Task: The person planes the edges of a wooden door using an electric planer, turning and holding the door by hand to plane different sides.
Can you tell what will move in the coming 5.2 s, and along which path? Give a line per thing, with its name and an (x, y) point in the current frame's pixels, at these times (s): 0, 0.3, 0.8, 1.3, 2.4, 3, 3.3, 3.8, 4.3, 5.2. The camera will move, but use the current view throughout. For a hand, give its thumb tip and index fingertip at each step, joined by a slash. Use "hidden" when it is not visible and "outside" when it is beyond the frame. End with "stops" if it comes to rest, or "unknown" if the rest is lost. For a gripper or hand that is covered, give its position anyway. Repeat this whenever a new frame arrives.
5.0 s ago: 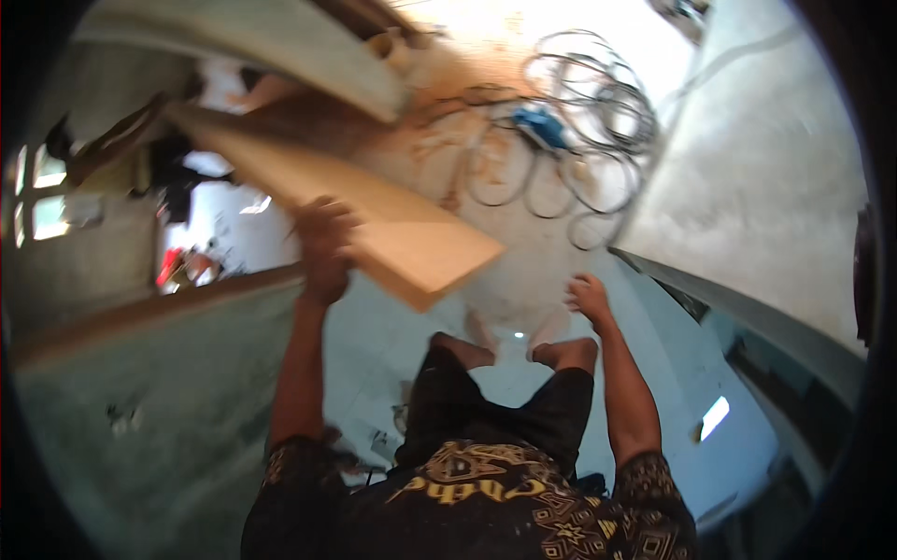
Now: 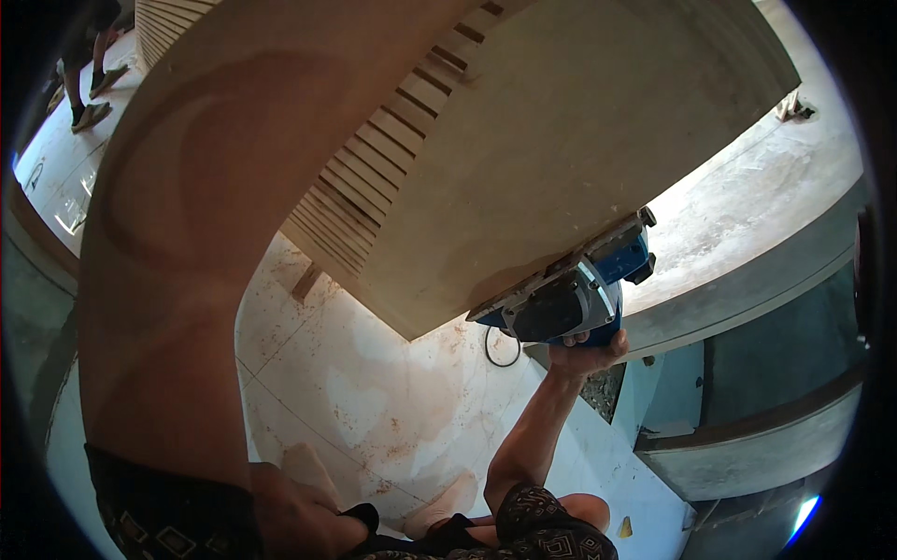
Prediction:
grooved wooden door: (385, 182) (390, 161) (401, 143) (417, 119) (419, 110) (436, 95) (435, 99) (436, 93) (442, 93) (458, 81)
blue electric planer: (572, 291) (606, 280) (648, 261) (671, 244) (713, 219) (735, 202) (743, 193) (760, 183) (771, 185) (773, 174)
right hand: (628, 331)/(592, 301) (666, 319)/(629, 277) (708, 307)/(673, 269) (731, 294)/(697, 253) (771, 273)/(741, 258) (790, 262)/(765, 248) (798, 261)/(770, 239) (814, 253)/(790, 240) (820, 251)/(800, 240) (821, 239)/(802, 224)

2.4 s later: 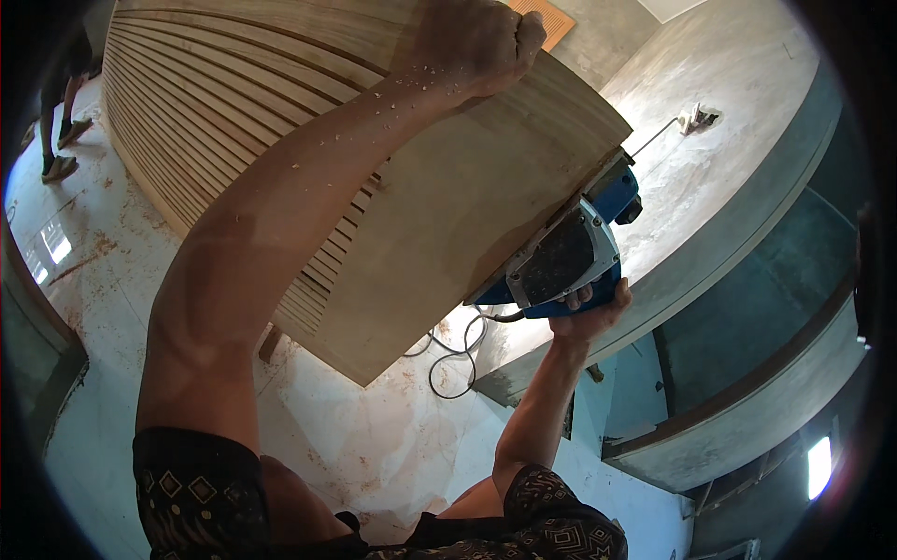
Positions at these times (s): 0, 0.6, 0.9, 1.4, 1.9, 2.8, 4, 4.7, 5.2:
grooved wooden door: (343, 231) (350, 223) (350, 226) (350, 222) (353, 222) (361, 214) (363, 208) (363, 205) (368, 202)
blue electric planer: (568, 248) (583, 231) (589, 224) (602, 212) (612, 211) (615, 202) (620, 191) (624, 188) (628, 186)
right hand: (630, 275)/(597, 271) (646, 262)/(615, 259) (652, 259)/(619, 251) (667, 249)/(634, 247) (673, 246)/(644, 244) (675, 236)/(646, 232) (682, 226)/(655, 220) (683, 222)/(657, 215) (687, 221)/(660, 215)

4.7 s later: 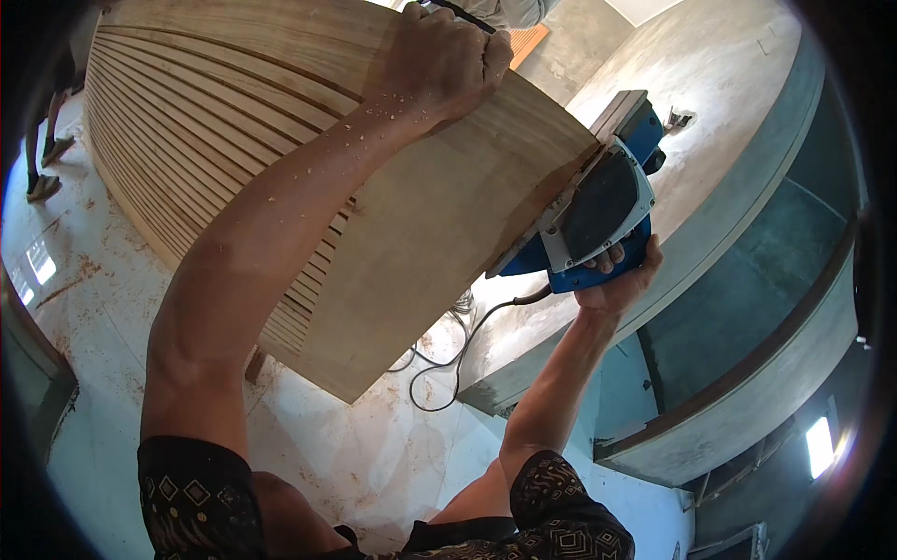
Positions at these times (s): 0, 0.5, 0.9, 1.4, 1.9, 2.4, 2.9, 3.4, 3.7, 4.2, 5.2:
grooved wooden door: (336, 235) (341, 232) (343, 234) (342, 235) (343, 234) (344, 235) (345, 237) (344, 237) (345, 237) (344, 235) (364, 207)
blue electric planer: (594, 202) (599, 199) (600, 199) (599, 197) (600, 194) (601, 194) (603, 194) (604, 190) (606, 191) (610, 188) (651, 188)
left hand: (501, 41)/(459, 65) (505, 39)/(459, 65) (507, 44)/(464, 63) (502, 50)/(460, 63) (499, 50)/(458, 62) (498, 51)/(457, 67) (500, 50)/(455, 68) (501, 46)/(458, 65) (504, 50)/(460, 68) (509, 54)/(463, 73) (521, 47)/(492, 49)
right hand: (655, 232)/(628, 227) (659, 230)/(632, 226) (658, 228)/(632, 233) (659, 228)/(631, 226) (659, 227)/(633, 221) (662, 225)/(634, 219) (663, 223)/(634, 225) (666, 224)/(638, 218) (666, 225)/(639, 220) (671, 221)/(640, 219) (705, 236)/(681, 218)

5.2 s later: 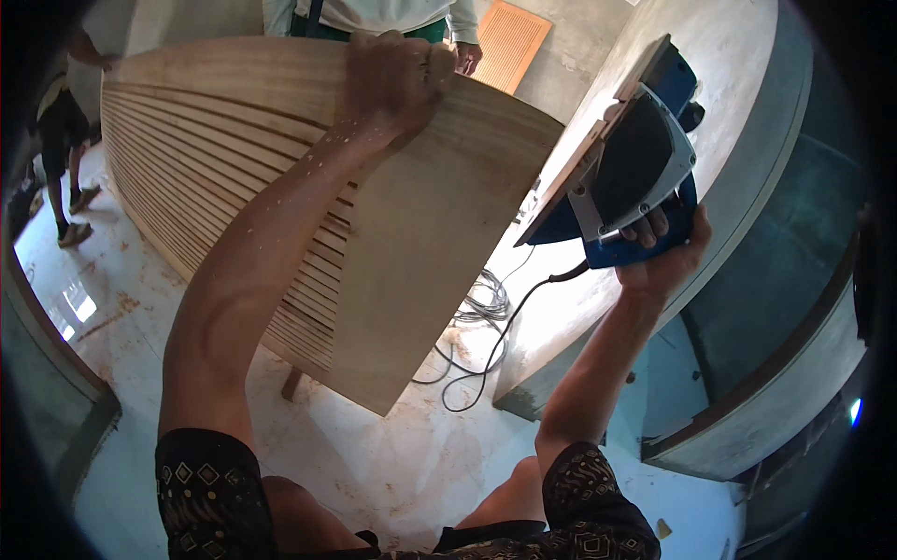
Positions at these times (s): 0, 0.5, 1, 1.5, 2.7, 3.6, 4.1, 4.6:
grooved wooden door: (334, 231) (526, 254) (579, 281) (548, 319) (318, 248) (500, 240) (472, 241) (445, 243)
blue electric planer: (631, 165) (593, 353) (572, 379) (548, 397) (519, 403) (515, 377) (519, 362) (512, 366)
left hand: (449, 51)/(429, 60) (598, 145)/(598, 120) (619, 179)/(619, 157) (643, 152)/(635, 153) (576, 75)/(559, 78) (572, 106)/(563, 97) unknown
right hand: (702, 209)/(668, 193) (638, 385)/(611, 375) (584, 382)/(572, 390) (553, 388)/(545, 392) (524, 375)/(525, 385) (517, 356)/(511, 366) (530, 342)/(520, 357) (526, 343)/(516, 355)

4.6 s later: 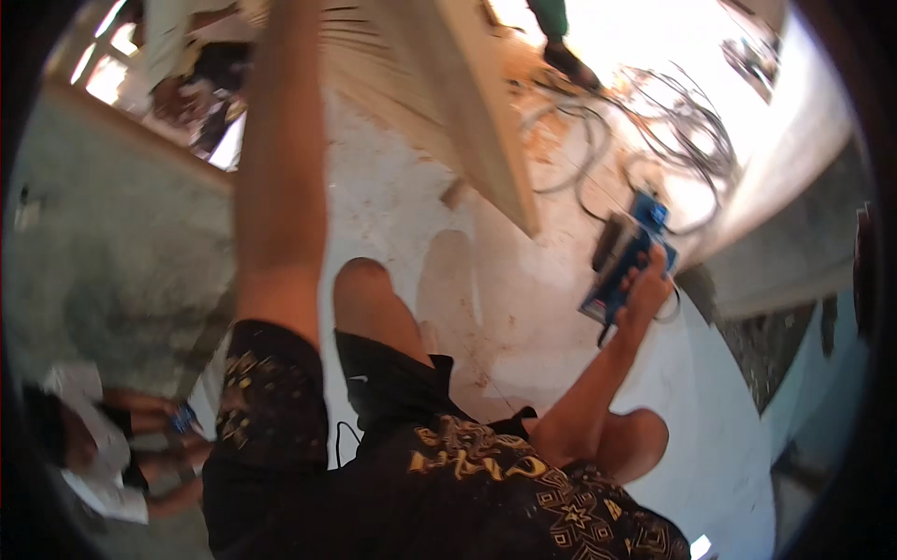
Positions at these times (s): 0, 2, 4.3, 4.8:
grooved wooden door: (392, 63) (311, 131) hidden hidden
blue electric planer: (628, 263) (575, 250) (532, 214) (526, 207)
right hand: (659, 241)/(642, 252) (612, 304)/(586, 276) (565, 261)/(550, 252) (564, 259)/(548, 246)

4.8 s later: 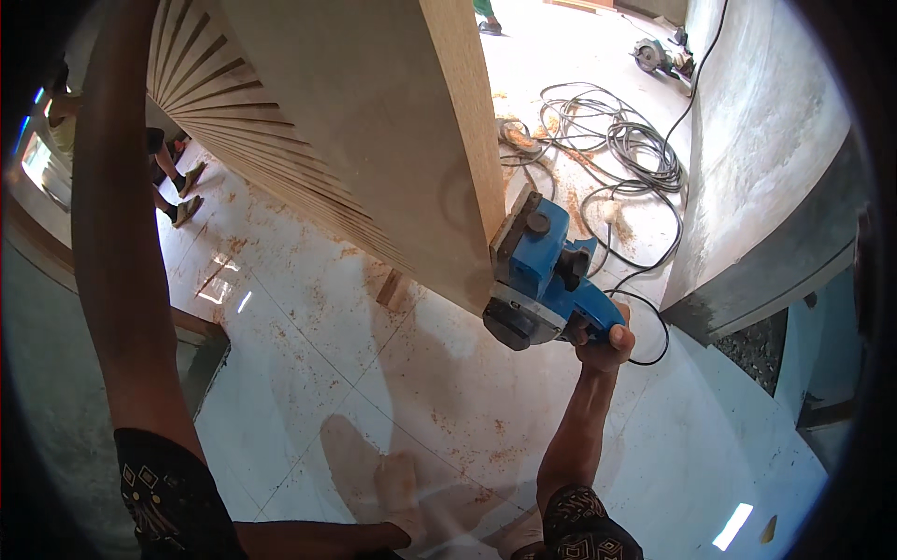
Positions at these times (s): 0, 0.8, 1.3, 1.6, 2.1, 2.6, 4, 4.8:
grooved wooden door: hidden (195, 124) (136, 114) (91, 121) (64, 125) hidden hidden hidden
blue electric planer: (541, 276) (553, 258) (572, 237) (593, 215) (622, 143) (650, 54) hidden hidden
right hand: (620, 330)/(583, 318) (666, 334)/(610, 316) (712, 333)/(639, 308) (749, 331)/(665, 301) (819, 290)/(728, 244) unknown

